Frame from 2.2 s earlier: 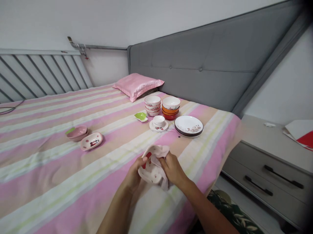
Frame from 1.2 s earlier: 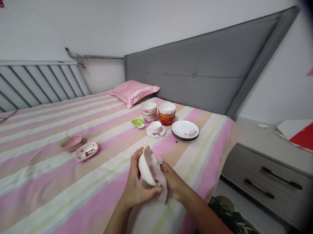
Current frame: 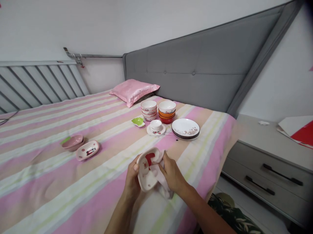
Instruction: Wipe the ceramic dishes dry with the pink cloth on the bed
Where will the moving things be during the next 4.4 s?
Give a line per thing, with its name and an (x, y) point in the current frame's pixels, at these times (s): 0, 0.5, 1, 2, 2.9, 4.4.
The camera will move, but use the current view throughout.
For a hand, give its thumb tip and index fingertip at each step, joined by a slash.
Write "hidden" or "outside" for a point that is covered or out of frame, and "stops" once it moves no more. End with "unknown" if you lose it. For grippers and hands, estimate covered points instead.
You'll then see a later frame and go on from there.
cream square dish with red figure: (149, 168) (153, 158) (144, 158) (154, 165) (151, 175) (149, 162)
left hand: (139, 163)/(150, 153) (143, 163)/(152, 152) (152, 172)/(139, 146) (167, 185)/(153, 149) unknown
right hand: (157, 162)/(156, 158) (155, 161)/(155, 155) (155, 167)/(150, 155) (159, 164)/(158, 157) (161, 163)/(160, 163) (151, 166)/(151, 163)

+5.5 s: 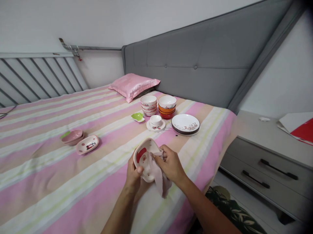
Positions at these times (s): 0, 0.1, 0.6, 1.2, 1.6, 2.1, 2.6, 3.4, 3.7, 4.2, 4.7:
cream square dish with red figure: (146, 159) (145, 159) (141, 157) (139, 158) (155, 165) (158, 177) (152, 169) (148, 163) (145, 162) (144, 161) (151, 156)
pink cloth: (159, 174) (160, 174) (158, 174) (165, 158) (168, 144) (156, 168) (156, 160) (155, 161) (155, 162) (157, 176) (161, 180)
left hand: (141, 166)/(145, 147) (141, 163)/(146, 148) (133, 160)/(140, 148) (122, 151)/(134, 147) (145, 151)/(157, 153) (153, 154)/(161, 153) (146, 151)/(155, 150) (142, 157)/(149, 159) (141, 159)/(145, 153) (154, 173)/(141, 148) (163, 172)/(140, 142)
right hand: (154, 155)/(158, 157) (155, 155)/(158, 157) (154, 155)/(154, 154) (169, 144)/(168, 141) (171, 141)/(170, 135) (157, 156)/(149, 150) (161, 154)/(156, 153) (156, 160)/(156, 161) (151, 164)/(150, 162) (149, 160)/(143, 166) (156, 155)/(153, 156)

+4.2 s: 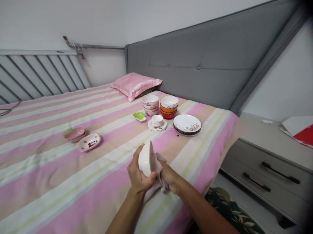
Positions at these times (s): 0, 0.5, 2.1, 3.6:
cream square dish with red figure: (146, 159) (153, 155) (147, 157) (142, 155)
left hand: (156, 171)/(143, 146) (165, 171)/(142, 141) (137, 155)/(142, 150) (129, 148)/(139, 148)
right hand: (151, 158)/(145, 164) (158, 154)/(155, 154) (156, 154)/(150, 156) (159, 159)/(154, 161)

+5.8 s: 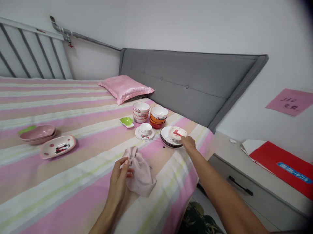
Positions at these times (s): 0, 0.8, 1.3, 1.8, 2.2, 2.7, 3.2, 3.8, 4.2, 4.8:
pink cloth: (139, 173) (140, 172) (136, 176) (134, 173) (140, 173) (150, 163) (149, 157) (115, 191) (123, 189) (140, 190)
pink square dish with cartoon figure: (58, 147) (58, 147) (58, 147) (60, 149) (67, 148) (126, 142) (107, 133) (119, 139) (130, 143) (150, 162)
left hand: (127, 161)/(129, 159) (126, 160)/(129, 160) (97, 160)/(88, 157) (70, 160)/(68, 152) (71, 156)/(71, 153) (123, 151)/(123, 149) (106, 144)/(105, 142) (114, 150)/(113, 146) (125, 154)/(125, 151) (143, 170)/(146, 170)
right hand: (182, 137)/(184, 139) (186, 133)/(187, 138) (143, 166)/(143, 157) (141, 179)/(139, 168) (150, 165)/(149, 164) (160, 160)/(159, 156) (143, 165)/(138, 164) (145, 168)/(148, 165) (153, 156)/(151, 159) (166, 153)/(165, 157)

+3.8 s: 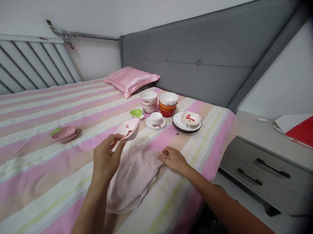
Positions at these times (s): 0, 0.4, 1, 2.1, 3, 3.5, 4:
pink cloth: (134, 177) (140, 175) (157, 175) (154, 176) (162, 172) (162, 173) (162, 166)
pink square dish with cartoon figure: (129, 129) (140, 132) (163, 149) (166, 156) (166, 156) (166, 156) (157, 147)
left hand: (125, 140)/(124, 137) (137, 143)/(136, 140) (157, 157)/(160, 157) (146, 149)/(142, 153) (151, 149)/(150, 148) (155, 159)/(154, 163) (154, 154)/(151, 149)
right hand: (158, 155)/(162, 152) (165, 143)/(163, 146) (179, 139)/(179, 142) (188, 159)/(182, 148) (173, 149)/(172, 149) (170, 152)/(171, 153) (170, 142)/(167, 142)

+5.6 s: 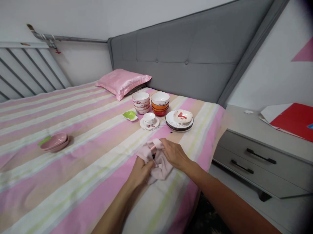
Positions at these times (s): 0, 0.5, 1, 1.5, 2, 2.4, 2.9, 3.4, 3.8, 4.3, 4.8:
pink cloth: (157, 164) (157, 163) (155, 163) (157, 162) (160, 161) (163, 160) (163, 169) (162, 168) (160, 166) (156, 165) (158, 169)
pink square dish with cartoon figure: (153, 151) (153, 151) (147, 147) (151, 143) (159, 138) (162, 137) (148, 162) (148, 165) (146, 161) (145, 153) (146, 147)
left hand: (153, 163)/(156, 150) (150, 161)/(151, 158) unknown
right hand: (163, 148)/(159, 145) (161, 147)/(160, 146) (156, 148)/(152, 149) (161, 144)/(156, 144) (167, 139)/(162, 139) (168, 137)/(165, 135) (156, 151)/(151, 150) (156, 151)/(149, 144) (159, 148)/(154, 145) (158, 149)/(157, 151) (156, 148)/(153, 156)

